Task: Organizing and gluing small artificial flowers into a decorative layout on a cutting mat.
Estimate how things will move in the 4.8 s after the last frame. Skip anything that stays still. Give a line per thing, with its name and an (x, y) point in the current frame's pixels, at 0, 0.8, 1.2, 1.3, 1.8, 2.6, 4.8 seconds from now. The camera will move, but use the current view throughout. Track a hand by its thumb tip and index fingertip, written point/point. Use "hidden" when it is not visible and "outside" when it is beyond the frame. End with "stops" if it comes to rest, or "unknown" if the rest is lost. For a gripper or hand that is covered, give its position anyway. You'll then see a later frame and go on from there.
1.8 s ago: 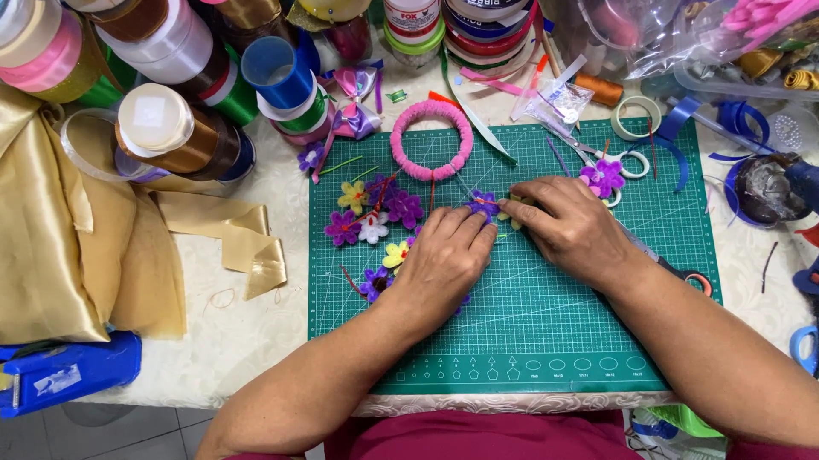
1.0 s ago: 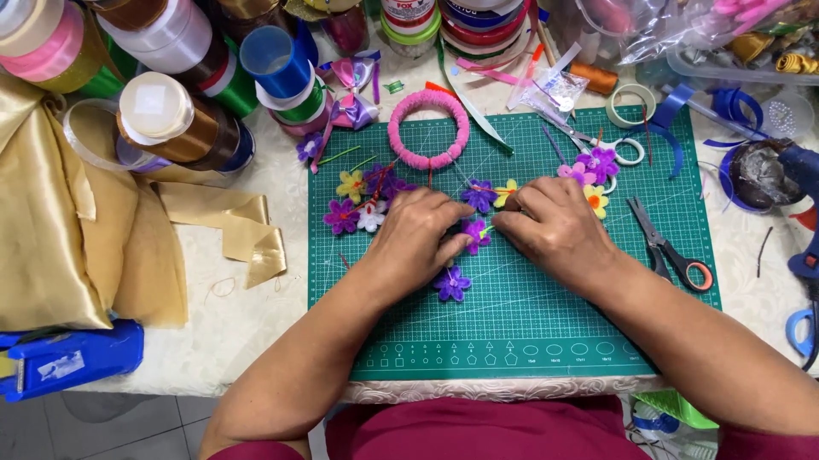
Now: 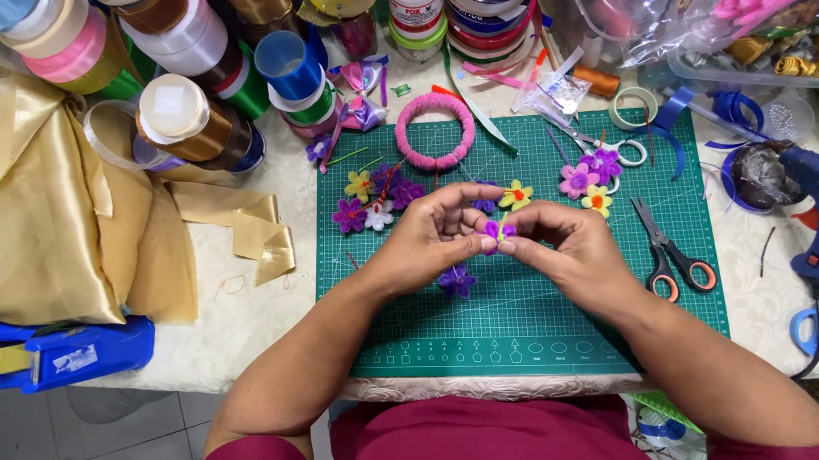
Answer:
magenta-purple flower with green stem: (498, 235) (491, 231) (478, 230) (478, 228) (473, 221) (477, 220) (464, 205)
left hand: (495, 244)/(499, 189) (487, 232)/(481, 192) (467, 225)/(468, 182) (465, 223)/(467, 180) (461, 214)/(468, 188) (470, 225)/(477, 210) (448, 215)/(452, 207)
right hand: (506, 244)/(496, 230) (495, 229)/(495, 231) (488, 242)/(492, 229) (486, 241)/(487, 233) (480, 233)/(479, 230) (478, 233)/(478, 231) outside/(806, 221)

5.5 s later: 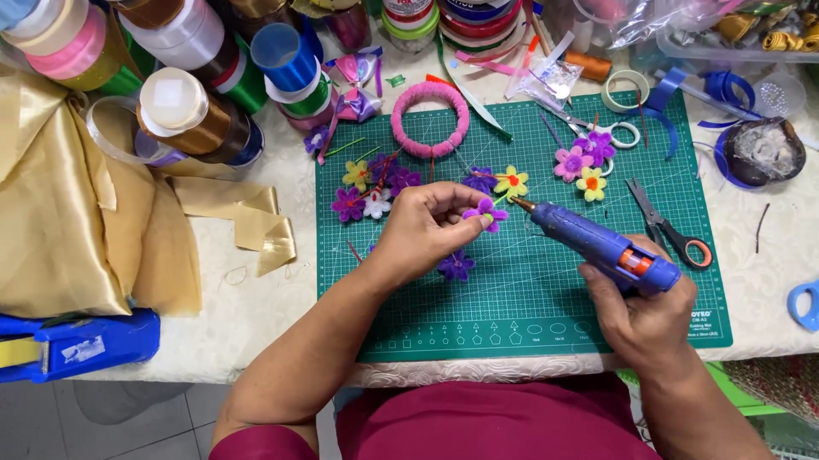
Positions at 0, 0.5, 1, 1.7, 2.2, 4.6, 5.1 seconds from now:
magenta-purple flower with green stem: (485, 215) (487, 216) (488, 218) (488, 220) (488, 220) (469, 201) (470, 207)
blue hot glue gun: (601, 245) (592, 248) (594, 246) (603, 243) (603, 242) hidden outside
left hand: (489, 220)/(492, 206) (492, 222)/(492, 208) (493, 223)/(493, 210) (492, 224)/(494, 211) (492, 224)/(494, 211) (453, 206)/(452, 209) (453, 209)/(450, 215)

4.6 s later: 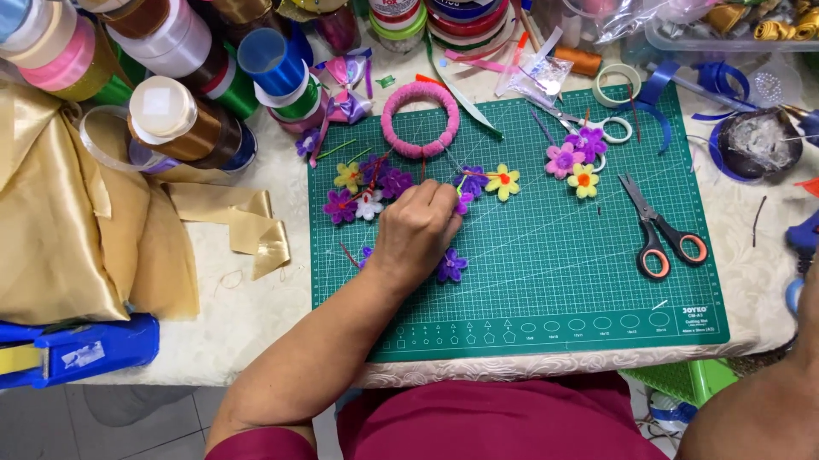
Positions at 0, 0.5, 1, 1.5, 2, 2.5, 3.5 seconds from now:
blue hot glue gun: hidden outside outside (808, 172) stops

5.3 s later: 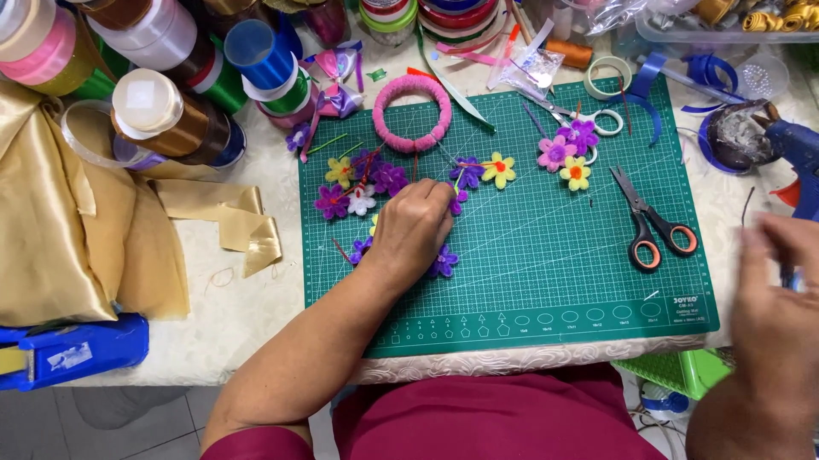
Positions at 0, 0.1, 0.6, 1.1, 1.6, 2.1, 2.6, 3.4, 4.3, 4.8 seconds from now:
thin reddish-brown stick: (626, 107) (626, 107) (626, 107) (626, 107) (624, 109) (555, 141) (474, 179) (468, 173) (480, 165) hidden
right hand: (753, 222)/(764, 219) (664, 208)/(670, 198) (589, 136)/(585, 127) (669, 127)/(666, 120) (634, 101)/(632, 104) (552, 146)/(543, 147) (494, 188)/(485, 183) (495, 186)/(486, 179) (508, 177)/(496, 172) (505, 183)/(494, 178)

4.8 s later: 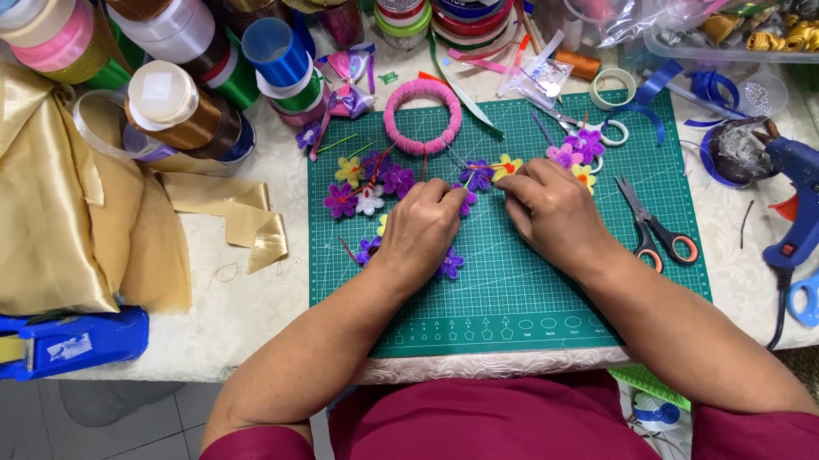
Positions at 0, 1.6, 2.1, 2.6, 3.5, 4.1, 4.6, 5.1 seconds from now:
yellow flower with orange stem: (585, 178) (585, 178) (585, 178) (584, 181) (605, 224) (545, 313) (556, 357) (548, 363)
right hand: (512, 188)/(502, 183) (735, 132)/(731, 122) (674, 130)/(664, 122) (572, 195)/(583, 165) (608, 219)/(620, 199) (547, 317)/(549, 298) (553, 350)/(549, 332) (548, 353)/(539, 339)

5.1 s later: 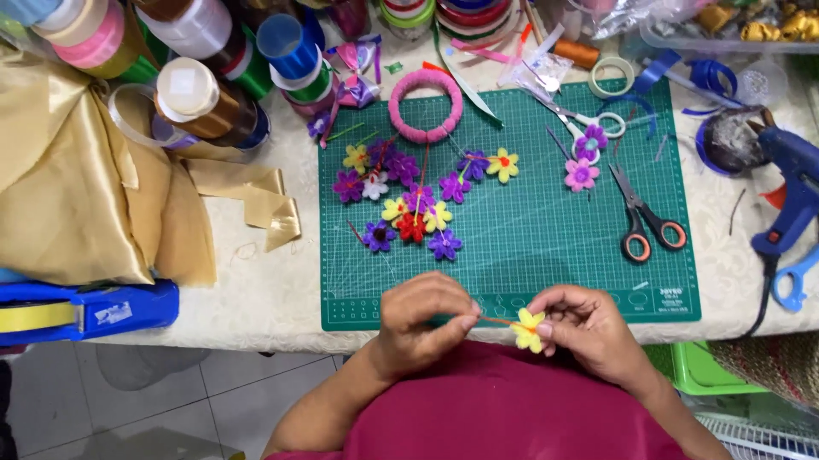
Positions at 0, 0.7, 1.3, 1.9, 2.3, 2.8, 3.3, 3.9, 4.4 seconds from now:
yellow flower with orange stem: (529, 330) (495, 309) (501, 285) (501, 243) (491, 236) (484, 215) (482, 214) stops
left hand: (476, 313)/(474, 311) (429, 302)/(430, 294) (495, 279)/(490, 266) (481, 251)/(480, 229) (466, 230)/(467, 215) (469, 229)/(469, 213) (483, 246)/(485, 222) (482, 248)/(484, 223) (493, 264)/(485, 267)
right hand: (536, 325)/(529, 312) (503, 305)/(495, 294) (505, 285)/(509, 279) (514, 242)/(513, 230) (505, 233)/(502, 222) (497, 219)/(494, 205) (496, 214)/(493, 204) (491, 206)/(488, 201) (490, 207)/(489, 200)

